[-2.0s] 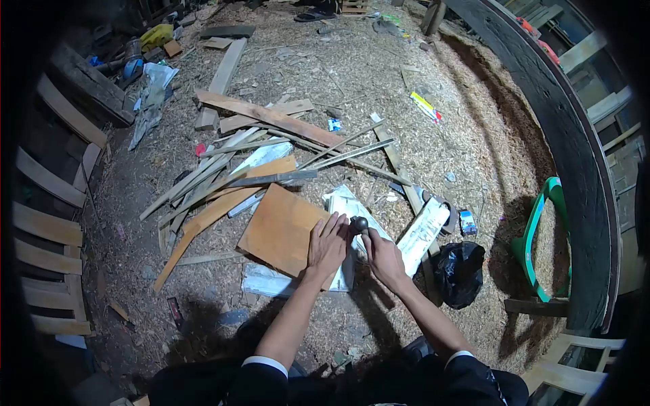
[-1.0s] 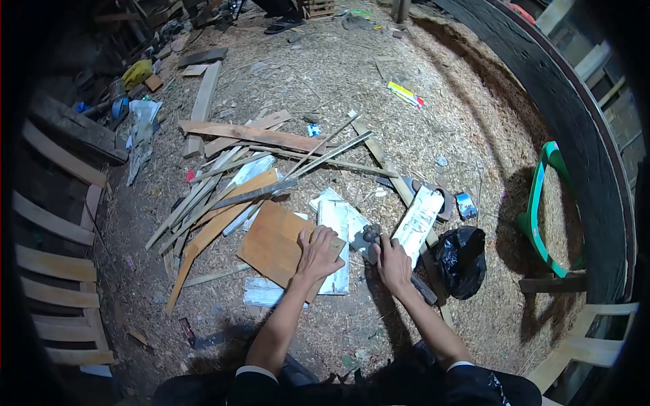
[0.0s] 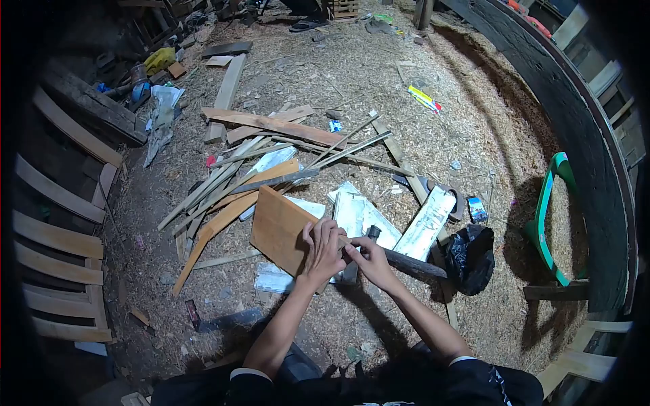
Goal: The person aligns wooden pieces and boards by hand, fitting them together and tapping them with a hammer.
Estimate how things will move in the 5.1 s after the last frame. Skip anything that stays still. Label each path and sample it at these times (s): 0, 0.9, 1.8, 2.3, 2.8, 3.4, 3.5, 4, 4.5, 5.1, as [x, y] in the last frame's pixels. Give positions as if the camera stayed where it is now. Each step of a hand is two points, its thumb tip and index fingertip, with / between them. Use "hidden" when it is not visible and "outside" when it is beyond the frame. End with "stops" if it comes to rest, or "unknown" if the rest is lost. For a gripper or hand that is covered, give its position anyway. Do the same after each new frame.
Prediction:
square brown wooden board: [288, 232] [306, 238] [309, 234] [313, 234] [307, 210] [317, 194] [319, 194] [317, 199] [316, 202] [318, 227]
ball-peen hammer: [396, 259] [399, 255] [401, 259] [382, 234] [370, 239] [387, 246] [394, 237] [379, 248] [384, 244] [403, 239]
left hand: [349, 251]/[340, 233] [361, 248]/[363, 235] [360, 254]/[356, 229] [333, 298]/[348, 258] [325, 251]/[328, 241] [360, 224]/[351, 231] [363, 226]/[355, 232] [353, 231]/[349, 239] [351, 235]/[347, 242] [359, 272]/[353, 255]
right hand: [347, 248]/[348, 245] [376, 245]/[380, 235] [383, 248]/[392, 246] [377, 230]/[378, 229] [369, 232]/[366, 234] [384, 241]/[382, 242] [389, 232]/[386, 232] [378, 241]/[376, 240] [382, 237]/[381, 238] [399, 231]/[396, 233]

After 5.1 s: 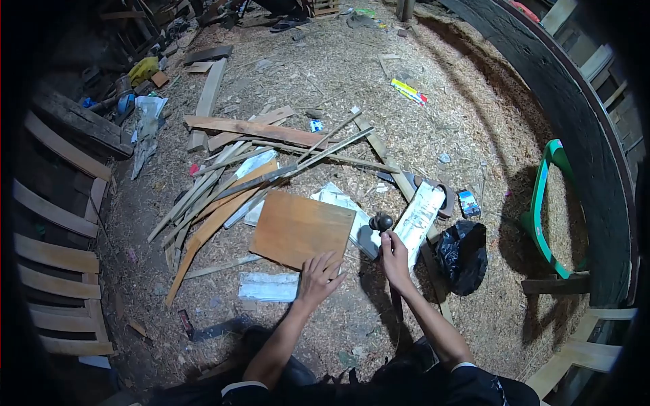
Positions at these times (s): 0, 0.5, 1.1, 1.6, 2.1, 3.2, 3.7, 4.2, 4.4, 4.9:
square brown wooden board: [301, 231] [296, 233] [274, 272] stops
ball-peen hammer: [388, 241] [370, 256] [366, 255] [354, 258] [347, 263] [341, 261] [339, 275] [349, 266] [345, 268] [348, 257]
left hand: [345, 276]/[338, 259] [349, 233]/[339, 202] [325, 247]/[307, 235] [325, 261]/[317, 250] [317, 258]/[311, 236] [316, 260]/[309, 238] [316, 257]/[309, 233] [314, 257]/[309, 233] [314, 256]/[308, 232] [325, 263]/[313, 239]
right hand: [384, 233]/[381, 234] [362, 253]/[370, 250] [357, 254]/[365, 250] [345, 258]/[352, 250] [340, 264]/[345, 256] [331, 258]/[340, 248] [338, 274]/[344, 264] [340, 264]/[345, 247] [340, 269]/[346, 257] [340, 257]/[351, 252]

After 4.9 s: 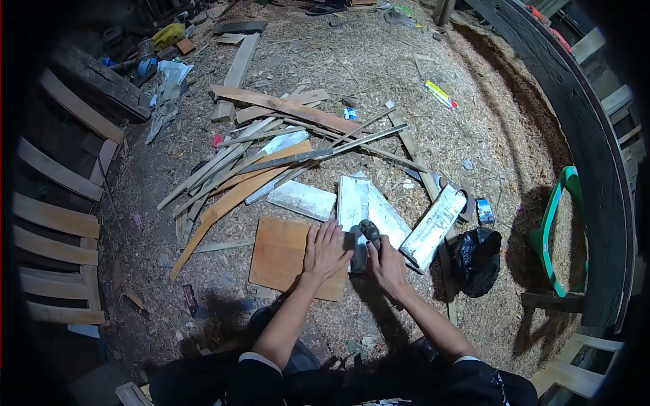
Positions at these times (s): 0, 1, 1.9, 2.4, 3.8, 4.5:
ball-peen hammer: [377, 247] [412, 250] stops
white painted plank: [352, 221] [352, 225] [348, 218] [347, 222] [347, 226] [330, 253]
left hand: [348, 251]/[339, 226] [348, 247]/[338, 230] [352, 244]/[348, 227] [349, 237]/[345, 223] [344, 224]/[345, 213] [317, 202]/[316, 200]
right hand: [369, 246]/[378, 243] [360, 259]/[373, 241] [355, 261]/[363, 255] [348, 261]/[360, 251] [340, 268]/[350, 242] [352, 256]/[358, 237]

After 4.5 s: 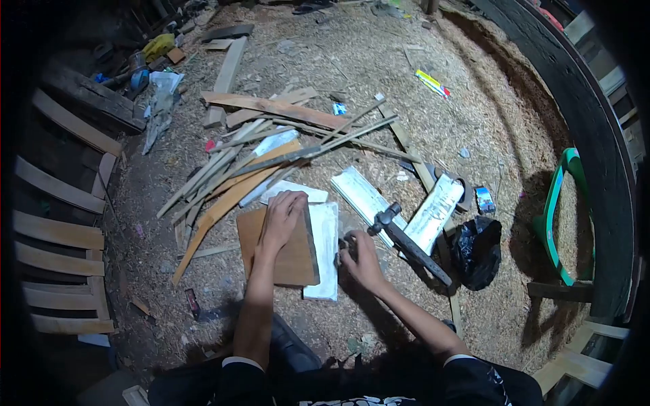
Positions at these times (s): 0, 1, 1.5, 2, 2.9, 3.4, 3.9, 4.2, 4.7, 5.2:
square brown wooden board: [280, 247] [283, 249] [297, 247] [309, 253] [288, 256] [300, 255] [309, 259] stops
white painted plank: [323, 251] [348, 253] [354, 248] [359, 255] [344, 264] [354, 273] stops
left hand: [304, 200]/[304, 198] [319, 208]/[320, 207] [344, 214]/[344, 208] [356, 213]/[354, 204] [329, 218]/[326, 216] [350, 228]/[349, 222] [356, 225]/[352, 219] [355, 225]/[350, 218] stops
right hand: [346, 253]/[350, 234] [351, 266]/[370, 240] [352, 267]/[361, 254] [358, 260]/[366, 248] [343, 213]/[344, 212] [357, 214]/[352, 220] [362, 212]/[354, 220] [358, 218]/[350, 223] stops

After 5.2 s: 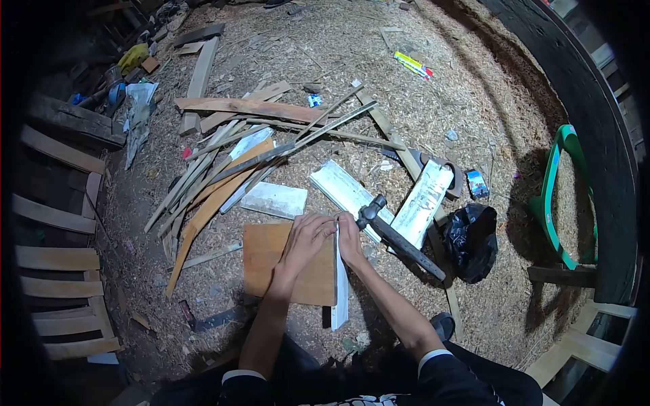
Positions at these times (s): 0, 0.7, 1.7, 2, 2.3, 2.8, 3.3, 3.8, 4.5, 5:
ball-peen hammer: [398, 240] [398, 240] [398, 240] [398, 240] [398, 240] [398, 240] [398, 240] [396, 239] [378, 228] [367, 237]
right hand: [343, 215]/[335, 221] [340, 224]/[334, 216] [334, 236]/[335, 214] [335, 236]/[336, 215] [334, 236]/[336, 216] [334, 237]/[336, 217] [334, 237]/[335, 216] [371, 226]/[383, 205] [372, 234]/[373, 213] [361, 244]/[359, 221]

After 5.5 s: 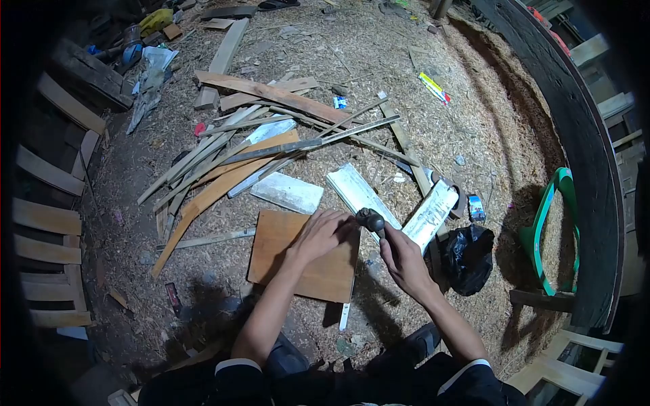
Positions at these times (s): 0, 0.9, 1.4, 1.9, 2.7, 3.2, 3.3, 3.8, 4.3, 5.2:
ball-peen hammer: [384, 240] [382, 238] [387, 238] [390, 241] [384, 245] [385, 245] [384, 247] [394, 250] [393, 245] [409, 245]
right hand: [383, 244]/[383, 222] [381, 242]/[382, 223] [385, 242]/[386, 224] [389, 244]/[390, 226] [384, 249]/[385, 229] [383, 250]/[384, 229] [383, 252]/[383, 232] [389, 251]/[391, 233] [391, 247]/[392, 231] [401, 244]/[407, 219]

